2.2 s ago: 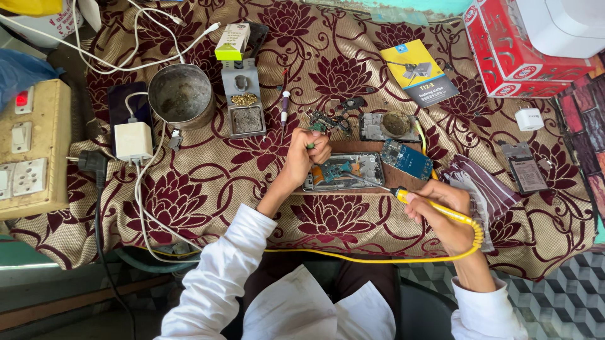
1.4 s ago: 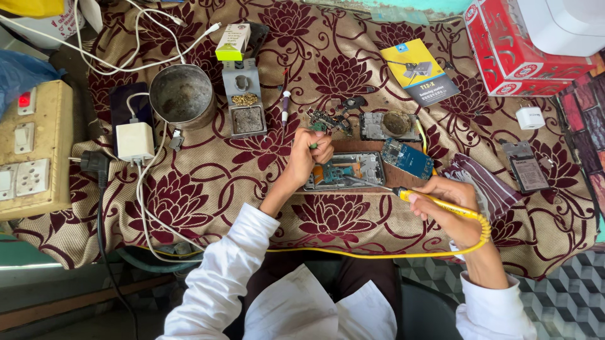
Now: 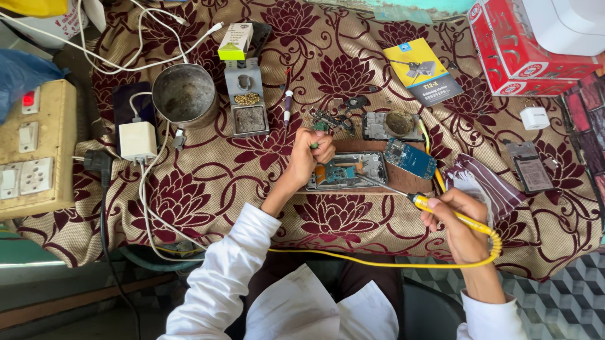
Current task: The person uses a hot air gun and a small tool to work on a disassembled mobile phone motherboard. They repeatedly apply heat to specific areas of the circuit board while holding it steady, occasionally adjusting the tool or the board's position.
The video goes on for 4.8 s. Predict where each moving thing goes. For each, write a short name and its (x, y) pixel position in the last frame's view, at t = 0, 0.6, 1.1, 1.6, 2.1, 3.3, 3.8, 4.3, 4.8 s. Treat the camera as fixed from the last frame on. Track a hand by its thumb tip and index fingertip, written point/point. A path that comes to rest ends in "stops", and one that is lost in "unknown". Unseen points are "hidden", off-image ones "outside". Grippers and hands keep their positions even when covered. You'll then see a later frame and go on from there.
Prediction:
yellow soldering iron: (423, 202) (413, 206) (414, 205) (419, 207) (417, 209) (414, 211) stops
right hand: (432, 203)/(432, 210) (422, 207)/(418, 212) (421, 208)/(419, 206) (426, 211)/(425, 206) (425, 213)/(424, 208) (422, 214)/(421, 210) (418, 214)/(416, 208) (420, 216)/(420, 210) (421, 219)/(420, 213)

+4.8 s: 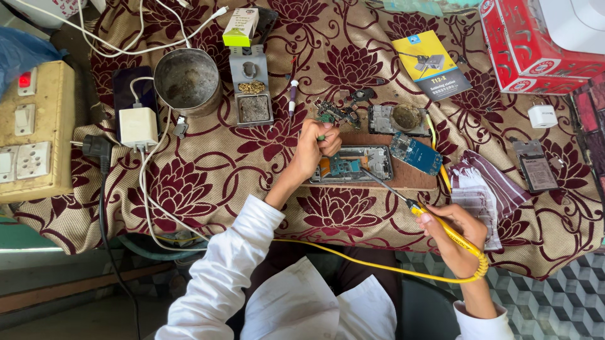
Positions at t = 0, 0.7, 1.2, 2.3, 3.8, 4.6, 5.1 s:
yellow soldering iron: (420, 212) (411, 207) (399, 195) (396, 190) (397, 190) (393, 183) (394, 184)
small green-handled screwdriver: (321, 140) (322, 141) (322, 142) (322, 142) (323, 142) (322, 153) (323, 168)
left hand: (326, 121)/(315, 141) (325, 123)/(315, 142) (325, 124)/(315, 143) (326, 124)/(315, 143) (328, 123)/(316, 143) (324, 138)/(316, 157) (325, 154)/(317, 172)
right hand: (428, 217)/(427, 211) (420, 211)/(418, 206) (406, 199)/(404, 194) (404, 191)/(403, 200) (403, 190)/(404, 197) (396, 182)/(404, 195) (397, 184)/(403, 196)

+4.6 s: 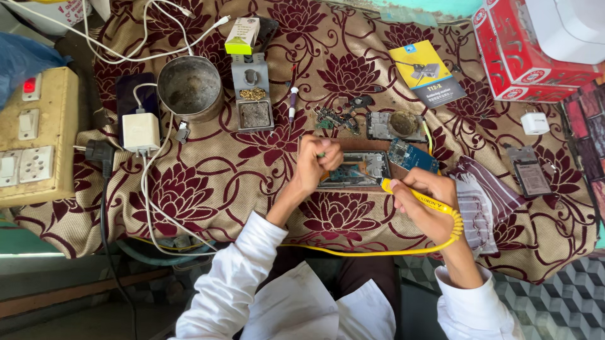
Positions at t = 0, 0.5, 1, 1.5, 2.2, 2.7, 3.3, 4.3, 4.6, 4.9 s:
small green-handled screwdriver: (321, 157) (322, 172) (314, 170) (312, 159) (314, 159) stops
left hand: (323, 142)/(315, 161) (324, 158)/(317, 176) (312, 157)/(308, 177) (309, 141)/(307, 165) (315, 141)/(309, 161) stops

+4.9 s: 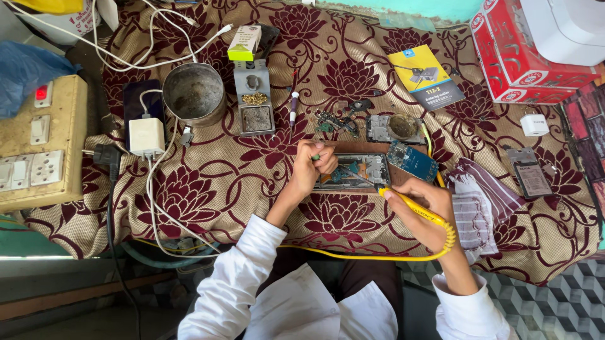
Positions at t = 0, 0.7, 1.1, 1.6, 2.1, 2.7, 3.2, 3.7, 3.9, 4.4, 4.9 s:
small green-handled screwdriver: (317, 159) (316, 159) (314, 155) (313, 142) (309, 140) (305, 142) (306, 143) (312, 151) (314, 155) (314, 163) (313, 165)
left hand: (318, 142)/(312, 160) (318, 141)/(312, 160) (313, 139)/(310, 160) (311, 123)/(311, 141) (299, 120)/(304, 146) (303, 135)/(301, 123) (306, 139)/(294, 122) (313, 152)/(302, 137) (316, 156)/(304, 143) (315, 164)/(304, 156) (314, 169)/(305, 157)

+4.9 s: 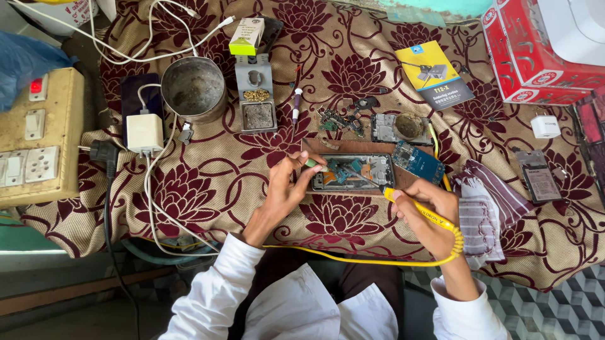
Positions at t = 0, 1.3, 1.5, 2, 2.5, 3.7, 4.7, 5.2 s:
left hand: (316, 169)/(307, 157) (315, 168)/(302, 165) (314, 169)/(299, 168) stops
right hand: (398, 196)/(399, 204) (392, 207)/(394, 201) (394, 202)/(398, 209) (399, 198)/(401, 207) (395, 205)/(396, 203) (404, 201)/(411, 209) (401, 202)/(405, 208) (405, 196)/(409, 208)

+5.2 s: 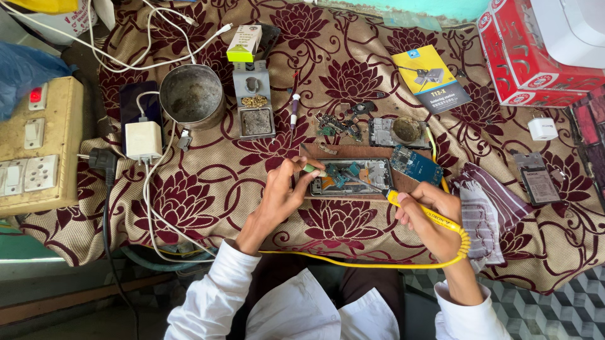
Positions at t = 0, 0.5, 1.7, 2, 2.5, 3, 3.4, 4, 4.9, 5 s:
yellow soldering iron: (396, 198) (394, 198) (389, 200) (388, 202) (414, 203) (408, 200) (408, 200) (412, 197) (409, 195) (408, 194)
left hand: (315, 173)/(297, 172) (313, 172)/(297, 171) (315, 172)/(297, 171) (314, 171)/(296, 171) (316, 173)/(301, 173) (321, 175)/(308, 176) (321, 175)/(310, 174) (325, 175)/(312, 173) (322, 177)/(313, 166) (324, 179)/(315, 167)
right hand: (403, 197)/(407, 210) (401, 199)/(403, 208) (393, 203)/(397, 212) (392, 204)/(396, 212) (416, 205)/(418, 202) (412, 201)/(412, 198) (413, 201)/(415, 203) (420, 196)/(420, 207) (412, 205)/(413, 195) (412, 202)/(414, 192)

